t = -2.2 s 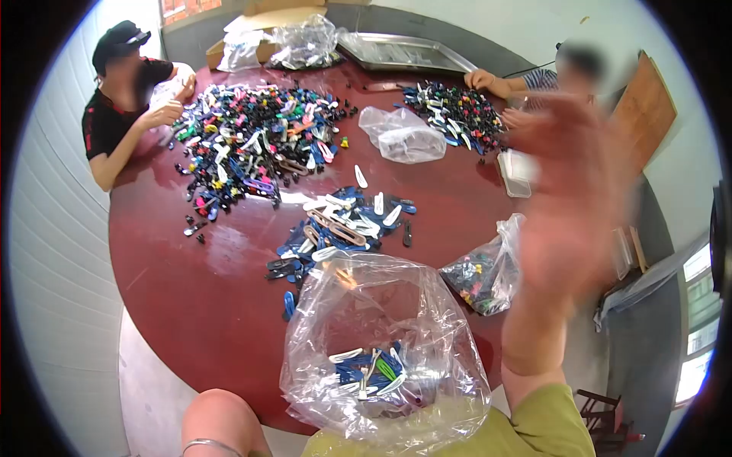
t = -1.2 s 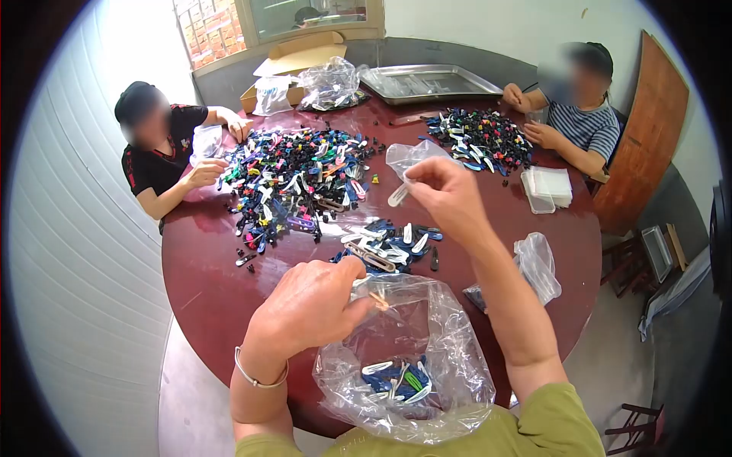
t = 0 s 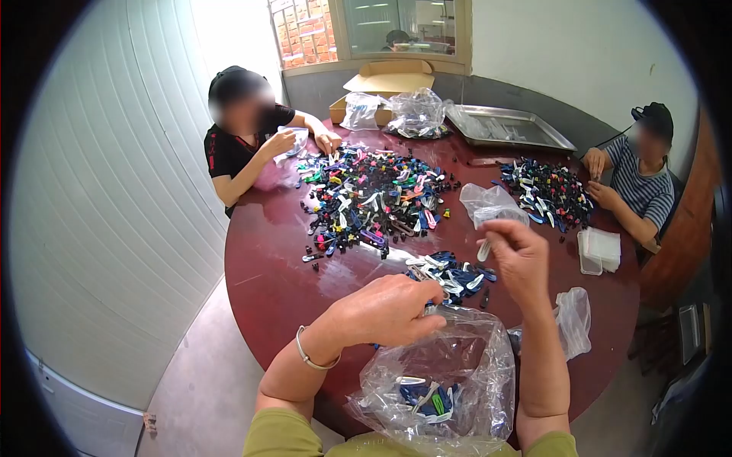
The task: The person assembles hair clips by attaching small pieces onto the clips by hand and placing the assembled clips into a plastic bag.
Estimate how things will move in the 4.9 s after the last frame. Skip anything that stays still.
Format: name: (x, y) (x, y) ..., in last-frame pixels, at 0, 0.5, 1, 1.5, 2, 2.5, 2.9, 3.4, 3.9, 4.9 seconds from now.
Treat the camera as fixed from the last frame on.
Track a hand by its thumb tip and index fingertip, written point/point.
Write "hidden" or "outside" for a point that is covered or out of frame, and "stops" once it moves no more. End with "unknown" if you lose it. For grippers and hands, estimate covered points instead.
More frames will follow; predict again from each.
white snap hair clip: (484, 249) (464, 302) (444, 345) hidden hidden hidden hidden hidden hidden hidden
white snap hair clip: (476, 280) (476, 280) (476, 280) (473, 283) (460, 342) hidden hidden hidden hidden hidden
white snap hair clip: hidden hidden hidden hidden hidden hidden hidden hidden (417, 259) (449, 346)
left hand: (439, 323)/(431, 304) (436, 313)/(428, 306) (437, 326)/(428, 321) (432, 339)/(433, 327) (418, 258)/(413, 255) (404, 263)/(409, 256) (412, 265)/(412, 261) (413, 264)/(411, 262) (410, 258)/(408, 258) (431, 339)/(439, 331)
right hand: (488, 240)/(484, 231) (475, 284)/(474, 268) (493, 260)/(489, 248) (482, 281)/(485, 277) (489, 286)/(488, 281) (492, 274)/(492, 275) (484, 258)/(485, 256) (483, 263)/(486, 260) (491, 272)/(491, 272) (482, 280)/(486, 277)

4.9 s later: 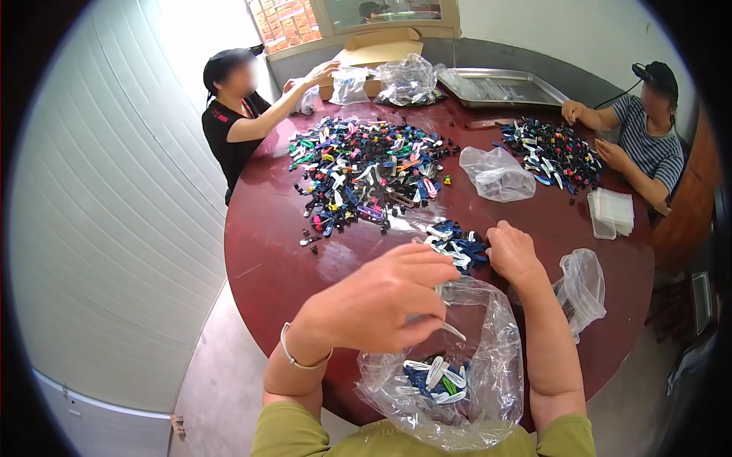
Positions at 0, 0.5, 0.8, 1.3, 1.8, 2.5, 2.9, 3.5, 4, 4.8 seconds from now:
left hand: (431, 324)/(440, 315) (427, 313)/(430, 294) (430, 302)/(435, 288) (425, 300)/(425, 294) (432, 337)/(442, 325) (404, 263)/(405, 252) (392, 252)/(377, 248) (395, 257)/(382, 249) (393, 260)/(381, 254) (401, 262)/(396, 256)
right hand: (490, 250)/(494, 246) (493, 242)/(493, 242) (488, 226)/(484, 224) (502, 242)/(497, 232) (503, 254)/(501, 251) (509, 248)/(510, 242) (490, 253)/(487, 249) (487, 240)/(486, 237) (477, 246)/(477, 237) (481, 229)/(480, 224)

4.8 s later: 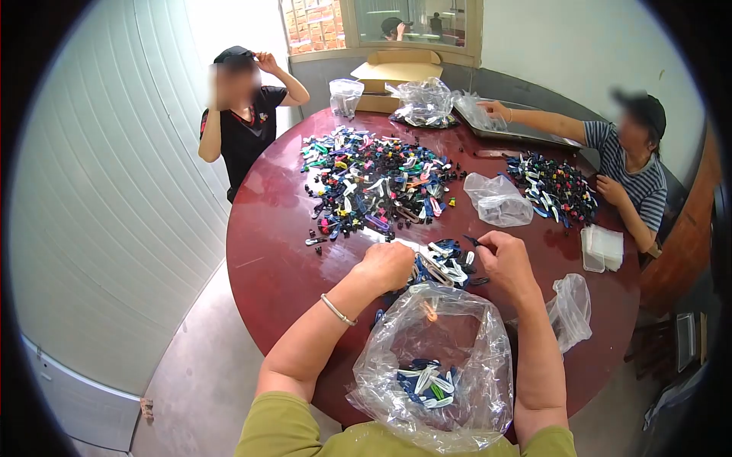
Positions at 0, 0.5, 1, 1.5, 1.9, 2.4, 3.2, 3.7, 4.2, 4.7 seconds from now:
white snap hair clip: hidden hidden hidden hidden hidden hidden hidden (475, 230) (466, 310) hidden
long brown hair clip: (446, 269) (446, 269) (446, 269) (446, 269) (446, 269) (446, 269) (446, 269) (446, 269) (425, 253) (439, 257)
left hand: (403, 271)/(399, 266) (406, 270)/(402, 266) (406, 269)/(403, 266) (401, 266)/(402, 265) (401, 267)/(402, 267) (410, 268)/(408, 266) (432, 275)/(426, 269) (421, 241)/(417, 246) (419, 239)/(414, 244) (435, 243)/(434, 245)
right hand: (482, 248)/(481, 244) (480, 252)/(478, 245) (487, 248)/(484, 241) (476, 261)/(477, 252) (465, 286)/(469, 276) (466, 288)/(466, 279) (465, 275)/(473, 274) (484, 234)/(485, 237) (492, 280)/(500, 280) (446, 264)/(449, 255)

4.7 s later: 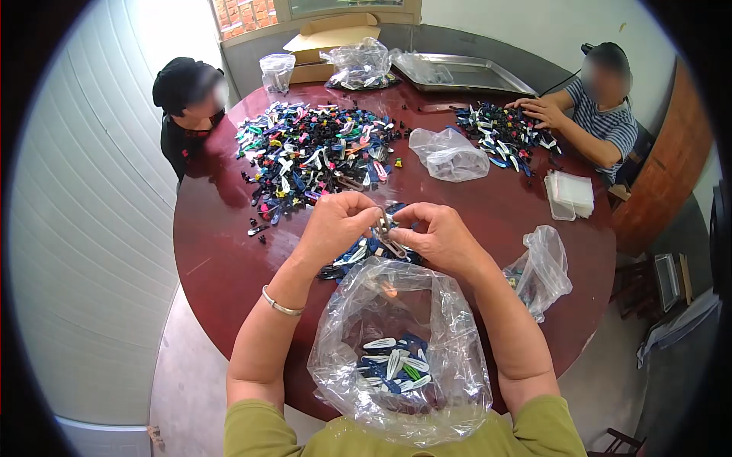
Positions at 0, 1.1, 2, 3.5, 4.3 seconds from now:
long brown hair clip: (385, 228) (377, 353) stops
long brown hair clip: hidden (389, 246) hidden (401, 340) (401, 340)
left hand: (378, 213)/(377, 216) (357, 231)/(352, 226) (364, 232)/(365, 234) (347, 252)/(348, 237) (353, 268)/(349, 258)
right hand: (394, 235)/(397, 224) (403, 249)/(408, 244) (438, 286)/(441, 272) (446, 269)/(456, 263) (391, 293)/(400, 278)

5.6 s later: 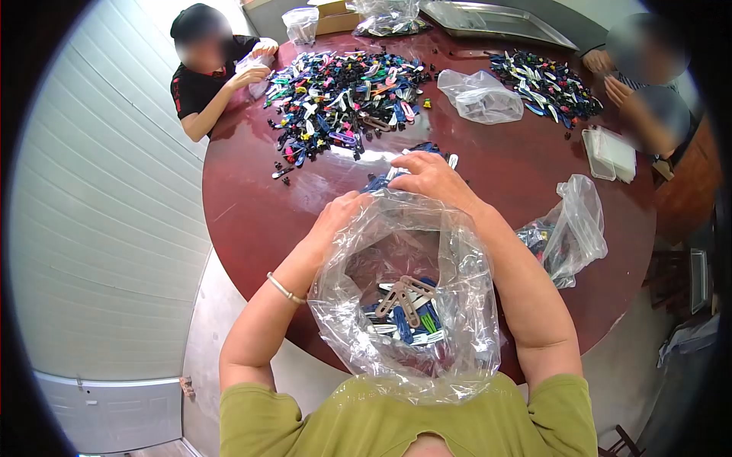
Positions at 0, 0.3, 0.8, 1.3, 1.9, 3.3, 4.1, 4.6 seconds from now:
navy snap hair clip: hidden hidden (344, 193) (356, 183) (352, 174) hidden hidden hidden
left hand: (375, 223)/(374, 207) (384, 198)/(382, 186) (342, 178)/(343, 169) (348, 176)/(350, 167) (333, 171)/(335, 162) (375, 204)/(378, 184) (376, 208)/(381, 185) (374, 207)/(379, 192)
right hand: (403, 200)/(391, 187) (404, 196)/(396, 185) (373, 245)/(369, 229) (378, 220)/(381, 214) (423, 158)/(423, 155) (420, 179)/(427, 176) (439, 160)/(439, 157) (453, 175)/(457, 174)

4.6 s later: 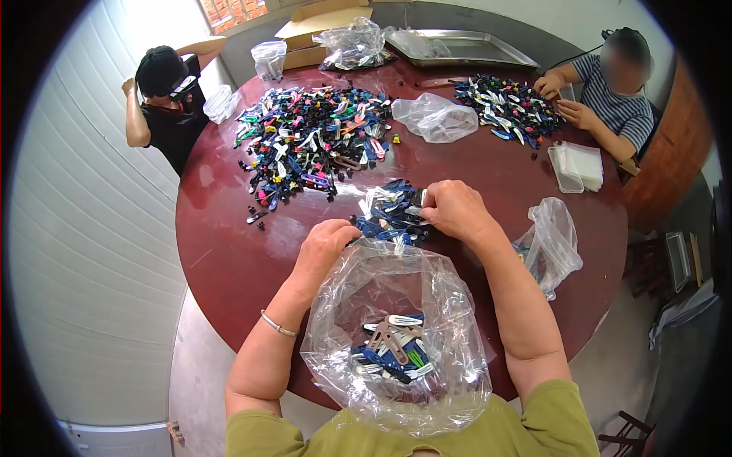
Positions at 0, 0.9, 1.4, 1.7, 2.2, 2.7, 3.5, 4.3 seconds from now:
black snap hair clip: hidden hidden (405, 186) (375, 335) hidden hidden hidden hidden
blue snap hair clip: hidden (349, 222) (342, 214) (340, 218) (337, 226) (352, 250) (386, 340) (392, 324)
left hand: (352, 249)/(356, 234) (337, 225)/(339, 218) (337, 221)/(336, 211) (341, 227)/(341, 210) (339, 230)/(344, 215) (332, 274)/(333, 267) (335, 236)/(330, 209) (349, 250)/(350, 241)
right hand: (427, 211)/(430, 209) (428, 208)/(432, 204) (412, 203)/(411, 202) (383, 216)/(380, 201) (400, 200)/(396, 191) (372, 260)/(363, 241) (404, 316)/(393, 300) (392, 228)/(395, 220)

